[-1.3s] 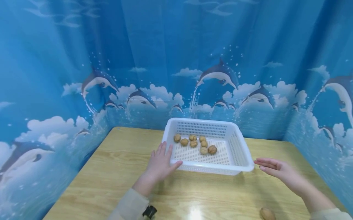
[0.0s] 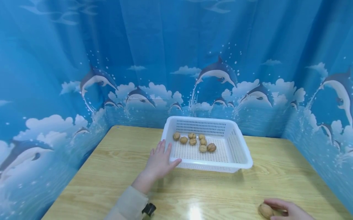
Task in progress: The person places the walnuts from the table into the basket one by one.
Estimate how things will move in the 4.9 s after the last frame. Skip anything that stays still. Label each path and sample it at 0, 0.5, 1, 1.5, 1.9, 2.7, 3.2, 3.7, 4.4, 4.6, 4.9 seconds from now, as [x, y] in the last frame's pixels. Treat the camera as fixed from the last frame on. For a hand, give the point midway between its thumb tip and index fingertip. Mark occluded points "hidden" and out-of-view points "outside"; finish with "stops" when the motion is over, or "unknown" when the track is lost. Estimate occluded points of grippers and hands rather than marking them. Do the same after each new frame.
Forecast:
light brown walnut: [266, 211] [265, 208] [264, 193] [257, 176] [250, 158] [234, 134] [226, 128] [220, 122] [218, 122] [217, 126] [215, 130]
right hand: [268, 209] [266, 208] [265, 192] [259, 174] [252, 157] [236, 132] [227, 126] [221, 121] [219, 121] [216, 125] [214, 130]

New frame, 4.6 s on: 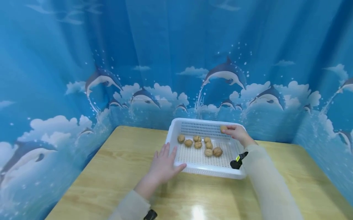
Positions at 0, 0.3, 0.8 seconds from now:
light brown walnut: [223, 130] [221, 133] [217, 144]

